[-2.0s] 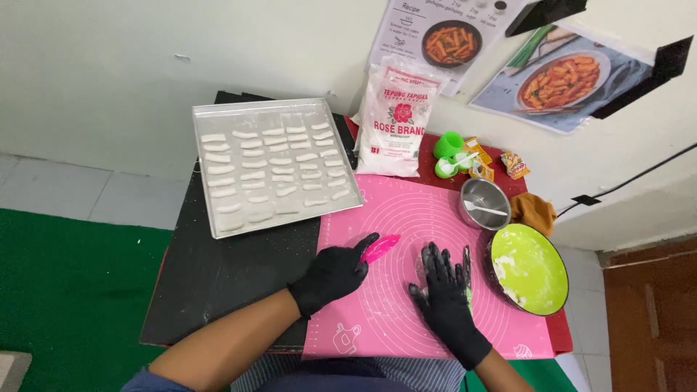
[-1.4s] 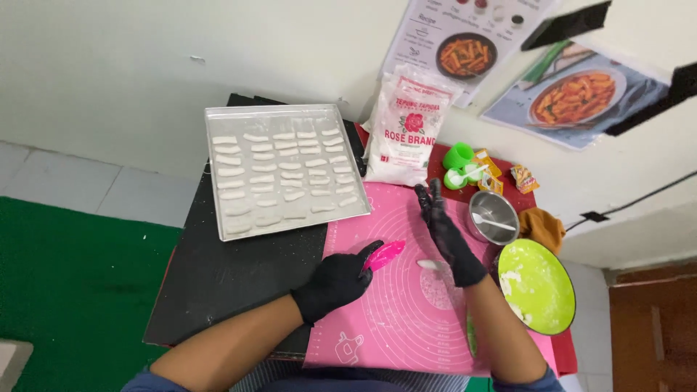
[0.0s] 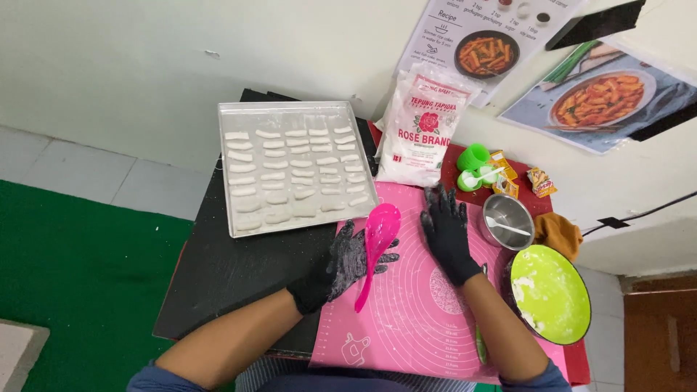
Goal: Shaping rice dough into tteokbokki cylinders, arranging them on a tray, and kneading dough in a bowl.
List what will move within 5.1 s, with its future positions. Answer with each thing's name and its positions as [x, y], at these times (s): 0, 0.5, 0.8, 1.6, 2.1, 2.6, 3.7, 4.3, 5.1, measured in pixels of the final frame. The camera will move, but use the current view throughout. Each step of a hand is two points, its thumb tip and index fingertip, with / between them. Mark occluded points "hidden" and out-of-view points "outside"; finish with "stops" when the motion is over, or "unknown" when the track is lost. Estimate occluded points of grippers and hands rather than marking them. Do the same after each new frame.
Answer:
white rice dough log: hidden hidden [429, 290] [425, 274] [422, 264] [429, 308] [415, 263] [413, 264] [424, 261]
left hand: [354, 220]/[383, 228] [346, 224]/[383, 224] [353, 232]/[383, 229] [357, 227]/[384, 235] [373, 222]/[388, 238] [362, 240]/[388, 232] [374, 221]/[391, 238] [368, 226]/[382, 237] [370, 234]/[389, 244]
right hand: [422, 214]/[427, 189] [416, 319]/[411, 279] [435, 289]/[445, 256] [415, 272]/[430, 240] [408, 219]/[432, 196] [416, 306]/[434, 270] [403, 225]/[424, 199] [407, 234]/[420, 207] [423, 219]/[430, 198]

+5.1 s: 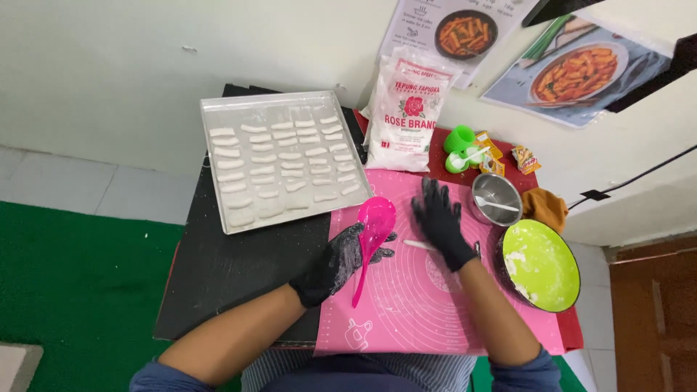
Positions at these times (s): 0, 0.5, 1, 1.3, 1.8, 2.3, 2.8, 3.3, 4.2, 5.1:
green-handled knife: [477, 255] [477, 255] [477, 255] [477, 255] [477, 255] [477, 255] [494, 279] [478, 282] [456, 274] [449, 277]
left hand: [367, 220]/[386, 229] [368, 216]/[380, 226] [378, 229]/[382, 228] [378, 224]/[379, 220] [374, 224]/[378, 218] [370, 222]/[380, 221] [358, 227]/[381, 222] stops
right hand: [416, 204]/[421, 183] [413, 206]/[430, 185] [403, 226]/[422, 201] [402, 213]/[420, 191] [403, 198]/[424, 175] [472, 244]/[480, 232] [469, 292]/[485, 288] [454, 302]/[469, 270] [434, 301]/[447, 269] [432, 294]/[440, 279]

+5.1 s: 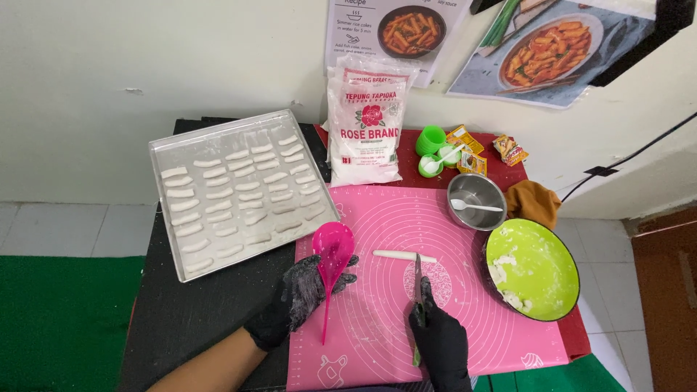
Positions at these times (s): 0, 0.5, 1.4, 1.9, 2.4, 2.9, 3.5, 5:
green-handled knife: [418, 301] [427, 300] [472, 305] [468, 280] stops
short white rice dough piece: [429, 259] [439, 262] [438, 261] [437, 270] [435, 280] hidden hidden [443, 289]
right hand: [414, 312]/[423, 293] [419, 309]/[431, 306] [463, 310]/[478, 299] [433, 268]/[429, 245] [443, 312]/[436, 283] [413, 297]/[425, 259] [428, 326]/[433, 286] [464, 305]/[455, 276]

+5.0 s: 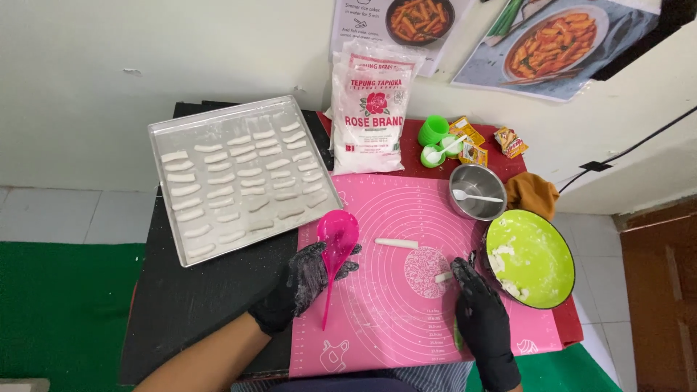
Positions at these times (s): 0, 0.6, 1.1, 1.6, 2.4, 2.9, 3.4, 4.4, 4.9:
short white rice dough piece: [443, 278] [439, 277] [437, 275] [438, 277] [417, 219] [293, 121] [290, 122] stops
left hand: [318, 249]/[347, 238] [319, 249]/[345, 237] [318, 247]/[346, 238] [318, 247]/[345, 236] [328, 245]/[352, 237] stops
right hand: [464, 293]/[456, 265] [436, 284]/[441, 262] [440, 279]/[433, 265] [438, 283]/[433, 265] [437, 222]/[417, 209] [302, 121]/[294, 116] [289, 106]/[288, 104] [297, 124]/[281, 123] [298, 106]/[283, 96]

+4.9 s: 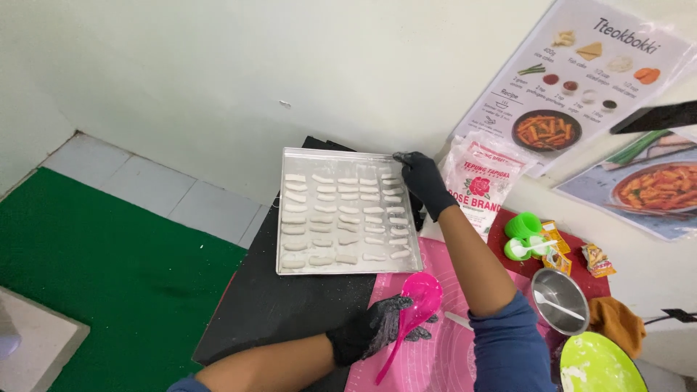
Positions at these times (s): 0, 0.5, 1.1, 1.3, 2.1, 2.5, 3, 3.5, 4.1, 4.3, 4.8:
left hand: [413, 301]/[433, 300] [408, 296]/[425, 306] [411, 295]/[423, 312] [409, 293]/[422, 309] [404, 294]/[419, 305] [403, 294]/[420, 303] [402, 296]/[421, 301] [399, 297]/[420, 299] stops
right hand: [407, 167]/[396, 155] [491, 267]/[489, 251] [470, 341]/[480, 319] [463, 336]/[468, 314] [475, 335]/[478, 323] [483, 340]/[483, 327] [496, 342]/[492, 330] [484, 340]/[484, 326] [521, 363]/[528, 346] outside/[532, 382] outside

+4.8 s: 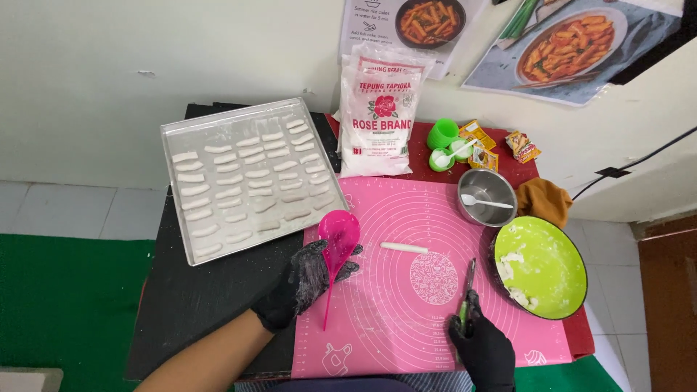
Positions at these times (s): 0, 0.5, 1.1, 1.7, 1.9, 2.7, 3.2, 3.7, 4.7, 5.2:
green-handled knife: [465, 304] [453, 299] [406, 288] [404, 288] [404, 288] [404, 290] [406, 289] [402, 288] [471, 298] [462, 334]
right hand: [449, 320]/[466, 307] [446, 313]/[465, 284] [406, 314]/[418, 280] [401, 314]/[416, 279] [404, 313]/[416, 279] [402, 312]/[415, 276] [402, 311]/[418, 274] [397, 307]/[412, 272] [461, 308]/[473, 276] [442, 272]/[439, 244]

